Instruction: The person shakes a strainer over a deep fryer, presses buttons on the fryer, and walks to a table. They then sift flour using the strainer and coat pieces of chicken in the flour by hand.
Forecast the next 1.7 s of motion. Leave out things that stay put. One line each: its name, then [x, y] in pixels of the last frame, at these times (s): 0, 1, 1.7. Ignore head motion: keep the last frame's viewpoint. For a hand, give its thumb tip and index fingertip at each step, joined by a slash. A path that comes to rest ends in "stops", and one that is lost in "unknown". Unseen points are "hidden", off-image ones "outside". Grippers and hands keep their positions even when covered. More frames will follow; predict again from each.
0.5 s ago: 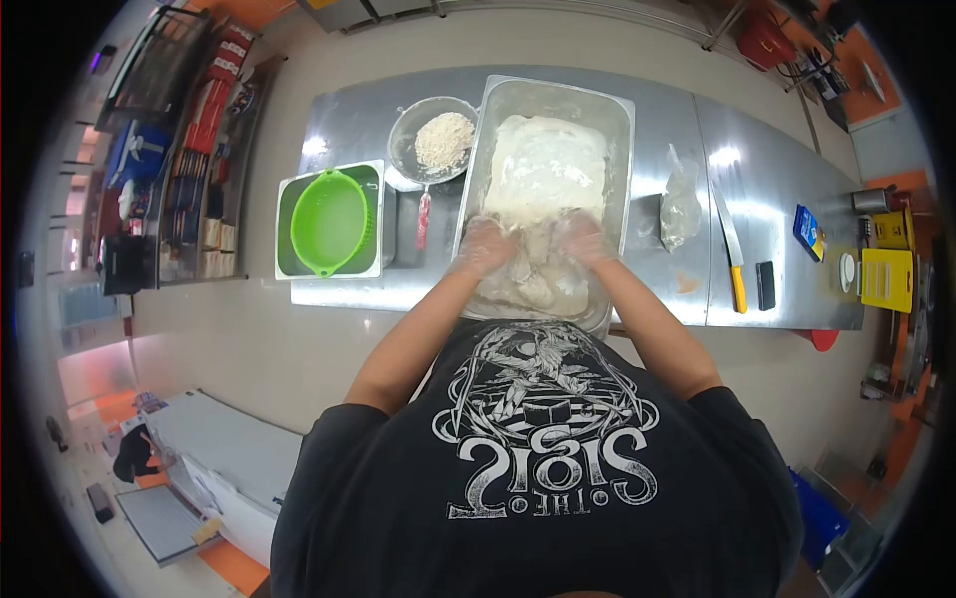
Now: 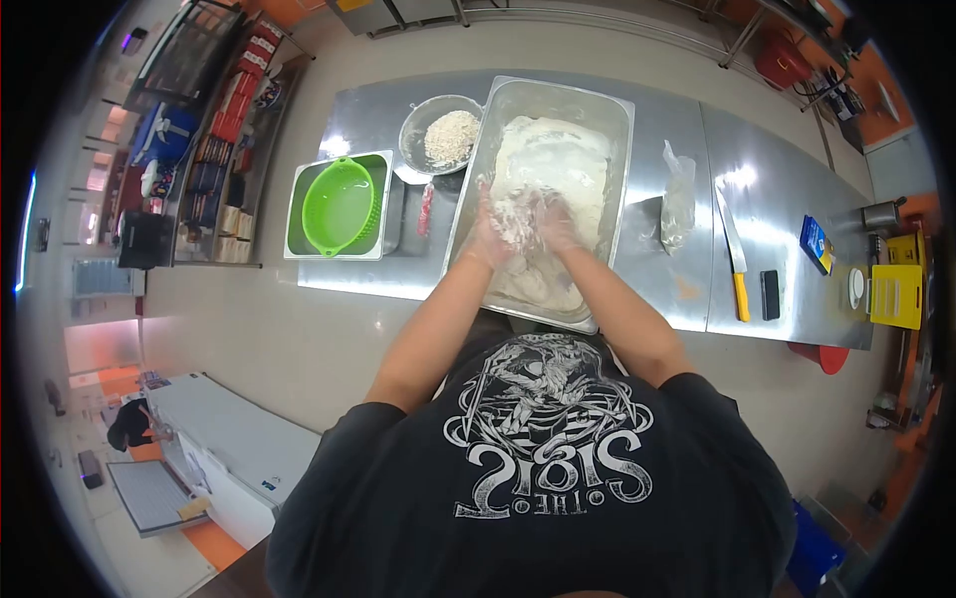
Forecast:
left hand: [482, 181]/[528, 184] [329, 258]/[378, 255] [235, 303]/[249, 303]
right hand: [538, 199]/[543, 206] [560, 165]/[537, 171] [208, 224]/[214, 233]

